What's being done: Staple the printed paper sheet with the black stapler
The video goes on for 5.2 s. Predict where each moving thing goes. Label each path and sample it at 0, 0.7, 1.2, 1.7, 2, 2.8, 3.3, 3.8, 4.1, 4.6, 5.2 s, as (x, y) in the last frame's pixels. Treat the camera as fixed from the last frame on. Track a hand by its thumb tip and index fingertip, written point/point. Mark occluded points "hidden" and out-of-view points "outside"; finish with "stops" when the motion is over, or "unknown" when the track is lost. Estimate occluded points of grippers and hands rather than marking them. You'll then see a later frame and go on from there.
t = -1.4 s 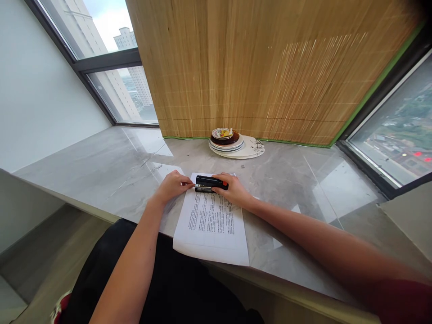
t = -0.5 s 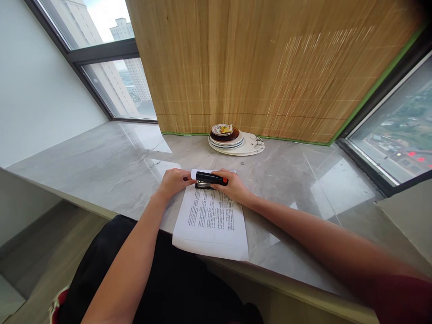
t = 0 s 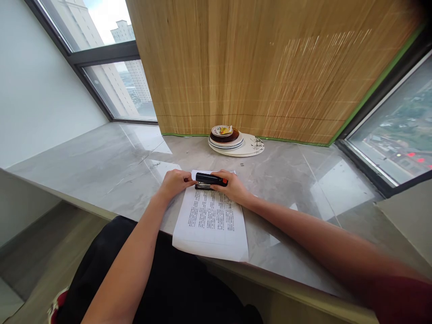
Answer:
black stapler: (211, 181) (211, 181) (215, 176) (254, 180) (267, 198) (252, 214) (253, 216) (250, 206) (246, 204) stops
printed paper sheet: (211, 216) (211, 216) (211, 216) (210, 212) (208, 213) (203, 206) (203, 204) (215, 212) stops
left hand: (195, 181)/(187, 185) (194, 181)/(191, 185) (194, 182)/(195, 182) (194, 184)/(195, 182) (204, 193)/(209, 188) (216, 205)/(219, 184) (213, 200)/(213, 180) (231, 219)/(235, 196) unknown
right hand: (211, 186)/(208, 176) (211, 186)/(211, 181) (216, 180)/(216, 175) (253, 183)/(251, 177) (269, 199)/(265, 193) (255, 216)/(250, 208) (253, 218)/(248, 211) (255, 210)/(240, 197) (253, 209)/(236, 198) (253, 210)/(234, 200) (257, 212)/(232, 202)

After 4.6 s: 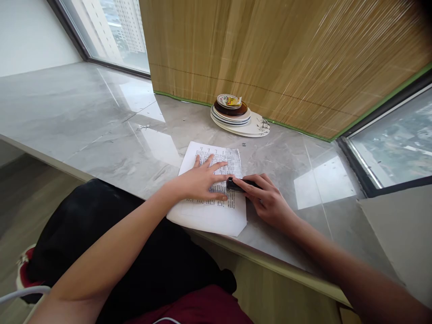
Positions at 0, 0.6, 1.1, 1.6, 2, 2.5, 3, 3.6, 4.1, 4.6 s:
black stapler: (242, 185) (241, 186) (242, 186) (256, 185) (256, 186) (256, 185) (258, 184) (190, 164) (245, 182) (229, 178)
printed paper sheet: (209, 188) (208, 188) (208, 188) (208, 188) (207, 190) (206, 191) (207, 191) (204, 194) (204, 194) (237, 199)
left hand: (227, 201)/(235, 178) (227, 201)/(235, 178) (226, 200)/(235, 175) (225, 190)/(231, 173) (224, 186)/(228, 176) (223, 185)/(226, 179) (220, 169)/(224, 164) (145, 115)/(148, 121) (145, 115)/(148, 121) (135, 113)/(137, 119)
right hand: (250, 192)/(233, 179) (253, 194)/(230, 181) (250, 194)/(230, 181) (256, 190)/(250, 175) (257, 192)/(253, 180) (257, 192)/(256, 186) (257, 187)/(261, 186) (192, 170)/(193, 165) (253, 159)/(249, 162) (210, 150)/(213, 140)

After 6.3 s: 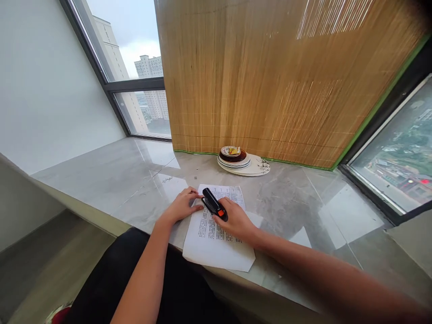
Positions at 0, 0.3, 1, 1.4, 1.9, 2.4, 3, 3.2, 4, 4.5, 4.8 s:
black stapler: (214, 204) (217, 199) (217, 199) (215, 202) (218, 200) (218, 195) (216, 202) (219, 199) (217, 202) stops
left hand: (203, 206)/(204, 199) (203, 207)/(204, 199) (203, 207)/(201, 192) (192, 184)/(196, 186) (197, 193)/(203, 193) (194, 191)/(199, 189) (204, 198)/(204, 189) (215, 214)/(213, 202) (194, 179)/(198, 176) (192, 182)/(193, 181) (198, 179)/(199, 178)
right hand: (216, 216)/(217, 210) (225, 207)/(224, 198) (223, 206)/(225, 196) (223, 207)/(216, 199) (224, 210)/(213, 209) (228, 202)/(218, 198) (218, 211)/(213, 201) (216, 220)/(209, 220) (255, 187)/(253, 187) (257, 181)/(258, 182) (225, 200)/(223, 192)

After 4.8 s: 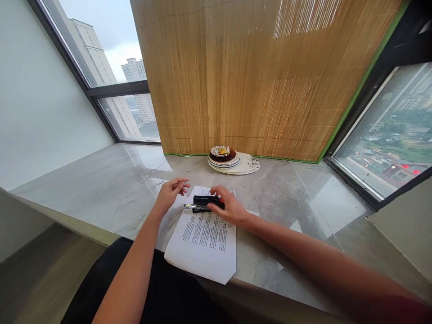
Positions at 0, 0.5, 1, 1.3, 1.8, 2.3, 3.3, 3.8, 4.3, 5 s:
left hand: (186, 183)/(188, 181) (194, 197)/(192, 194) (192, 197)/(191, 196) (191, 200)/(190, 195) (190, 198)/(188, 194) (188, 195)/(185, 191) (193, 207)/(195, 205) (194, 207)/(196, 205) (192, 208)/(193, 206) (185, 208)/(186, 206)
right hand: (215, 202)/(212, 194) (210, 208)/(203, 198) stops

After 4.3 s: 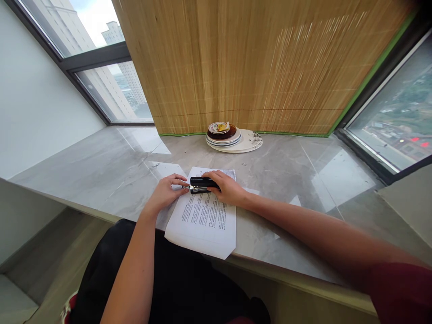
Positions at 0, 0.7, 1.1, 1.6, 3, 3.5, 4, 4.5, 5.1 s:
black stapler: (205, 184) (205, 185) (204, 185) (206, 184) (252, 200) (248, 206) (260, 221) (250, 223) (247, 204)
left hand: (190, 189)/(191, 187) (182, 189)/(183, 187) (183, 187)/(184, 186) (191, 184)/(188, 184) (219, 207)/(219, 188) (216, 200)/(213, 184) (220, 207)/(226, 195) (219, 207)/(226, 195) (229, 222)/(232, 195)
right hand: (210, 188)/(202, 178) (210, 188)/(201, 178) (210, 188)/(201, 178) (211, 188)/(202, 178) (253, 201)/(242, 189) (251, 207)/(237, 195) (261, 220)/(242, 209) (256, 222)/(237, 212) (250, 207)/(235, 197)

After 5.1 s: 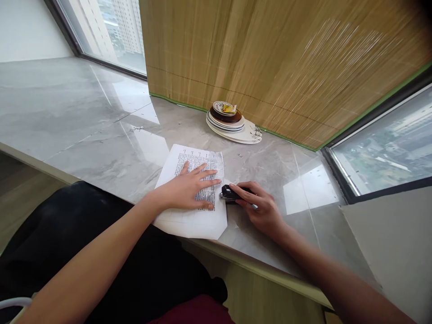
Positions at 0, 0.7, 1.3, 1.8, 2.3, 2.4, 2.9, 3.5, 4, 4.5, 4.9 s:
black stapler: (238, 194) (235, 195) (233, 195) (232, 197) (251, 189) (263, 179) (200, 164) (250, 187) (219, 171) (181, 164) (207, 173)
printed paper sheet: (192, 192) (199, 198) (199, 199) (200, 198) (197, 197) (206, 194) (194, 191) (243, 208) (211, 191) (174, 185) (198, 194)
left hand: (214, 209)/(223, 183) (220, 213)/(230, 189) (221, 213)/(229, 189) (222, 212)/(226, 180) (213, 201)/(219, 175) (204, 179)/(210, 165) (186, 174)/(189, 160) (174, 158)/(180, 154) (163, 150)/(172, 147) (135, 142)/(141, 137) (175, 161)/(182, 159)
right hand: (240, 199)/(229, 185) (240, 202)/(226, 188) (243, 203)/(222, 189) (247, 207)/(219, 192) (254, 192)/(248, 174) (263, 183)/(264, 163) (204, 169)/(199, 150) (268, 168)/(259, 165) (203, 153)/(203, 144) (168, 149)/(160, 150) (194, 155)/(186, 155)

